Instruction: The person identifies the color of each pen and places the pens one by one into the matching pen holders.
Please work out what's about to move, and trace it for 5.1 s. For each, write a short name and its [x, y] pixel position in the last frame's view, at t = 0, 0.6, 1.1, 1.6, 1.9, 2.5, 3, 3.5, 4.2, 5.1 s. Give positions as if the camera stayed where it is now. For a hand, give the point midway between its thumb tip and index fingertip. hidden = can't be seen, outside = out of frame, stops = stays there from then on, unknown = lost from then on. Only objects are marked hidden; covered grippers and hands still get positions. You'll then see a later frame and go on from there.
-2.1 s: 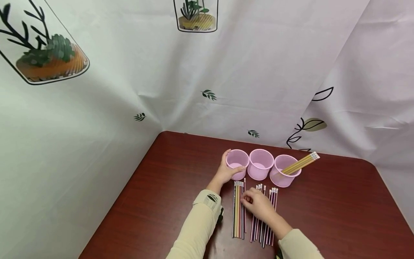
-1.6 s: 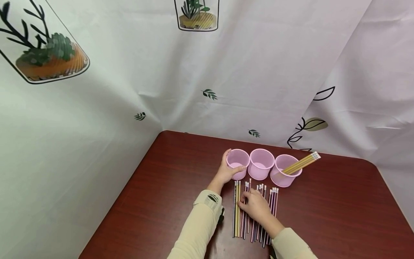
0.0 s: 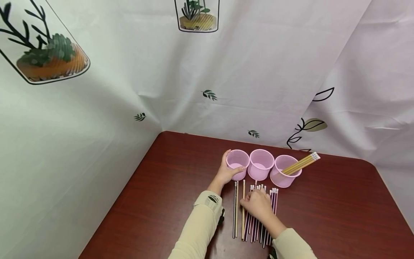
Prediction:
yellow pencil: [243, 210] [248, 203] [257, 189] [273, 168] [290, 158] [308, 158] [308, 165] [306, 166] [302, 166] [300, 165]
right hand: [243, 205] [248, 198] [256, 186] [273, 165] [294, 155] [317, 152] [319, 160] [318, 161] [312, 162] [312, 161]

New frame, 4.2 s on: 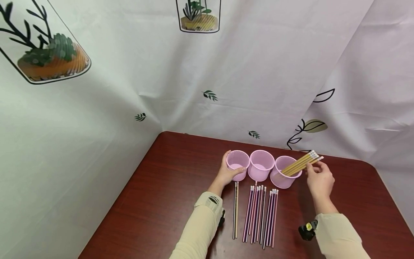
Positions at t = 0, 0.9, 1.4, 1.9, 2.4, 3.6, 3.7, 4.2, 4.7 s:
yellow pencil: [237, 210] [237, 210] [237, 210] [237, 210] [239, 209] [245, 207] [246, 206] [252, 201] [259, 189]
right hand: [312, 163] [313, 162] [253, 190] [238, 205] [241, 205] [245, 203] [246, 202] [252, 197] [258, 186]

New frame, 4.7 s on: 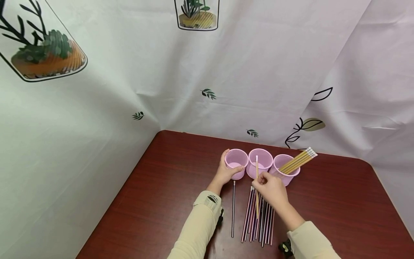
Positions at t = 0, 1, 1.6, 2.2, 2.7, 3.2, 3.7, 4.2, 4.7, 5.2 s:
yellow pencil: [257, 187] [295, 156] [306, 160] [303, 164] stops
right hand: [257, 185] [298, 153] [313, 156] [309, 163] [305, 165] [304, 167] [286, 189] [274, 207] [271, 207] [270, 207]

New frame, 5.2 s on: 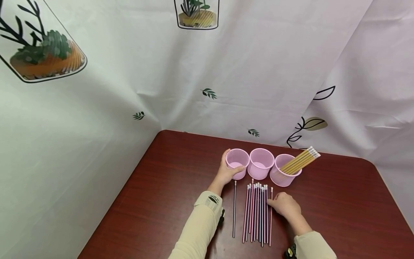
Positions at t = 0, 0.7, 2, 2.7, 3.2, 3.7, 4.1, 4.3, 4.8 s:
red striped pencil: [271, 217] [274, 211] [283, 159] [272, 156] [269, 158] [269, 159] [270, 155] stops
right hand: [272, 207] [274, 201] [290, 145] [280, 149] [276, 153] [279, 153] [281, 152] [279, 155] [270, 186]

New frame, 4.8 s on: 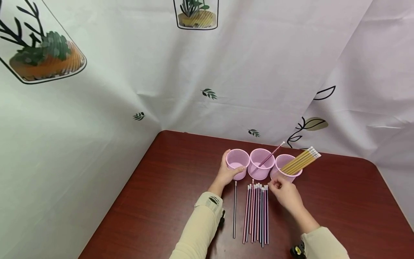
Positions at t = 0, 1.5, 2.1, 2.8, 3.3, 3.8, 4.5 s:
red striped pencil: [265, 214] [265, 213] [265, 212] [268, 209] [273, 190] [281, 161] [279, 151]
right hand: [270, 187] [265, 204] [266, 204] [268, 198] [272, 180] [286, 150] [290, 144]

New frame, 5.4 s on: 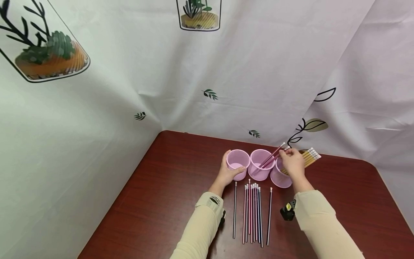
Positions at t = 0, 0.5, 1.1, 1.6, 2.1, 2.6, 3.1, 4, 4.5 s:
red striped pencil: [256, 212] [256, 212] [256, 212] [256, 212] [256, 212] [256, 211] [256, 210] [262, 201] [267, 186]
right hand: [283, 153] [281, 153] [282, 153] [268, 178] [255, 196] [257, 198] [256, 199] [260, 188] [268, 174]

